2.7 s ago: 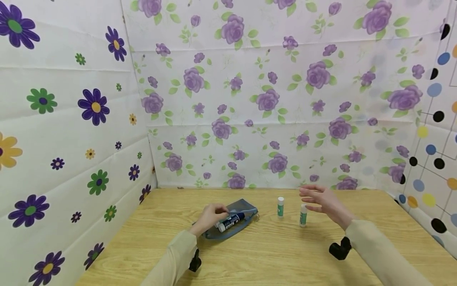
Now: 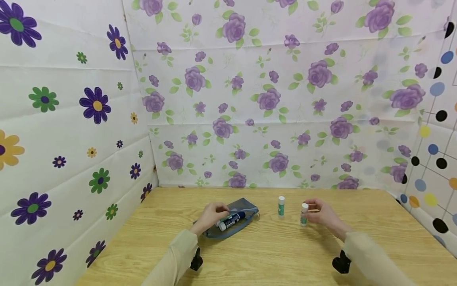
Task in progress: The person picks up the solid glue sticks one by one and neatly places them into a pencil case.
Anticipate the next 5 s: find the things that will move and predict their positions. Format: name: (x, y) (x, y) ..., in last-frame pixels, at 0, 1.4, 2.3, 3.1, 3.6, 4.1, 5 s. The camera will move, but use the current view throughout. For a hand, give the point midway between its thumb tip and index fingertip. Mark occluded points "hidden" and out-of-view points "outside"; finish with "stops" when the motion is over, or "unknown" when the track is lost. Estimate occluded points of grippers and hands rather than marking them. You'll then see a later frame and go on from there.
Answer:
green and white glue stick: (304, 214) (289, 215) (271, 216) (261, 217) (253, 219) (249, 217) (241, 222)
right hand: (298, 206) (284, 207) (266, 208) (257, 209) (250, 209) (247, 209) (241, 214)

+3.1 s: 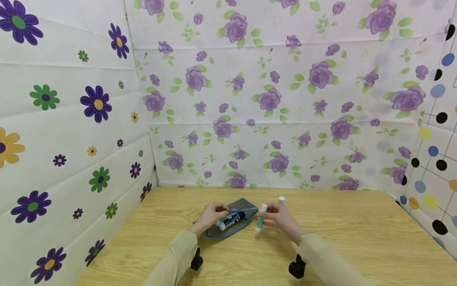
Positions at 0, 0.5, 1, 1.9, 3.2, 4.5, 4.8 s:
green and white glue stick: (261, 217) (253, 219) (249, 217) (241, 222) (234, 221) stops
right hand: (257, 209) (250, 210) (247, 209) (241, 214) (237, 220) (255, 216) (266, 216)

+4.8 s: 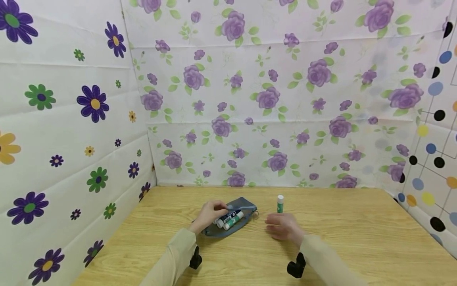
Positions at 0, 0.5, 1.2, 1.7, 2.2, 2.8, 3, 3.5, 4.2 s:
right hand: (265, 215) (279, 207) (284, 203) (283, 200) (280, 198) (278, 198) stops

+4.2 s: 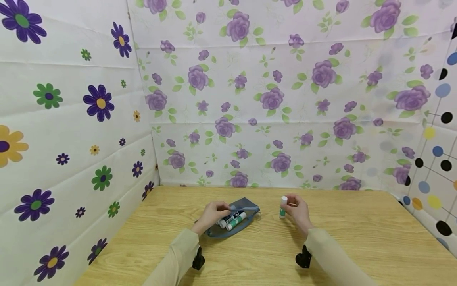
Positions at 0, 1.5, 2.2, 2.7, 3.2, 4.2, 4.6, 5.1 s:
green and white glue stick: (283, 207) (275, 210) (265, 210) (259, 213) (254, 216) (243, 221) stops
right hand: (279, 199) (275, 201) (267, 201) (262, 204) (256, 207) (246, 213) stops

